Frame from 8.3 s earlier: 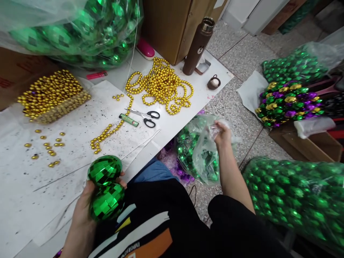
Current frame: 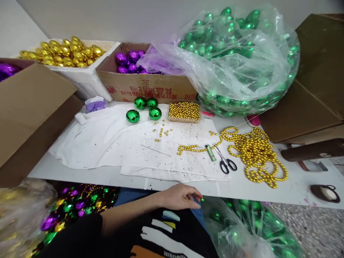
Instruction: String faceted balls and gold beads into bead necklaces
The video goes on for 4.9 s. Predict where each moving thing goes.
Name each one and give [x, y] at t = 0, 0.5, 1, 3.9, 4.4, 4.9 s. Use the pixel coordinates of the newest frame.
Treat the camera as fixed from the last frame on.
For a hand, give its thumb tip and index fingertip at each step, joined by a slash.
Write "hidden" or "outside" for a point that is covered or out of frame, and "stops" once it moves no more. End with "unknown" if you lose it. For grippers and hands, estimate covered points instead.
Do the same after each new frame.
pair of large green faceted balls: hidden hidden [219, 206] [112, 127] [121, 108] [122, 112]
left hand: [201, 210]/[204, 201] [198, 211]/[202, 201] [202, 195]/[207, 175] [105, 108]/[113, 113] [130, 101]/[122, 97] [114, 104]/[113, 101]

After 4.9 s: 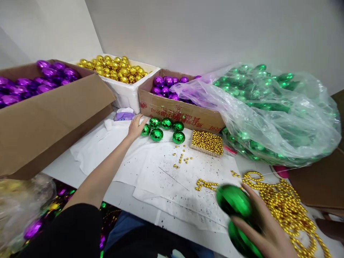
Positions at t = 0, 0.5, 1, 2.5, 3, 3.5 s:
pair of large green faceted balls: [149, 127] [146, 130] [146, 123] [142, 124] stops
pair of large green faceted balls: [239, 217] [155, 121] [155, 128] stops
large clear bag of green balls: [269, 115] [269, 115] [254, 109] [265, 110] [265, 108] [270, 96]
left hand: [146, 119]/[143, 115] [154, 129]/[144, 120] [152, 130]/[142, 120] [148, 134]/[135, 124] unknown
right hand: [228, 205]/[235, 177] [156, 124]/[158, 108] [258, 92]/[252, 99] [233, 97]/[235, 91] [226, 94]/[226, 86] [239, 109]/[247, 95]

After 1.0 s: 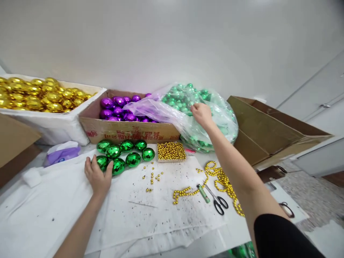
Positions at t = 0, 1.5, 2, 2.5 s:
left hand: [112, 162]/[95, 155] [107, 170]/[84, 164] unknown
right hand: [192, 107]/[191, 112] [180, 111]/[180, 105] [174, 109]/[173, 103] [184, 124]/[186, 112]

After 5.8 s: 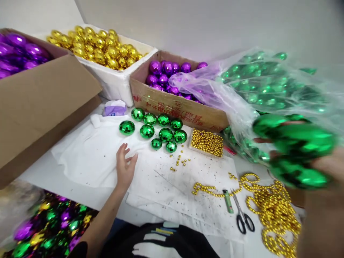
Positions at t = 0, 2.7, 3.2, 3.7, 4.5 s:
handful of green faceted balls: hidden hidden hidden [291, 189] [163, 132]
left hand: [137, 154]/[126, 143] [154, 147]/[143, 136] [154, 147]/[143, 135] [153, 146]/[142, 135] [149, 160]/[140, 148]

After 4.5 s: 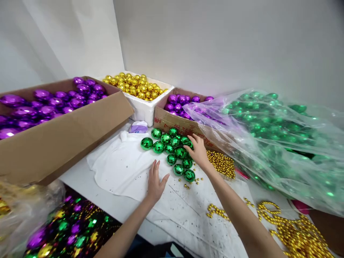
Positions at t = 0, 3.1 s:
handful of green faceted balls: [184, 147] [187, 154]
left hand: [167, 173]/[160, 161] [112, 120]/[103, 106]
right hand: [185, 144]/[188, 135] [155, 214]/[148, 214]

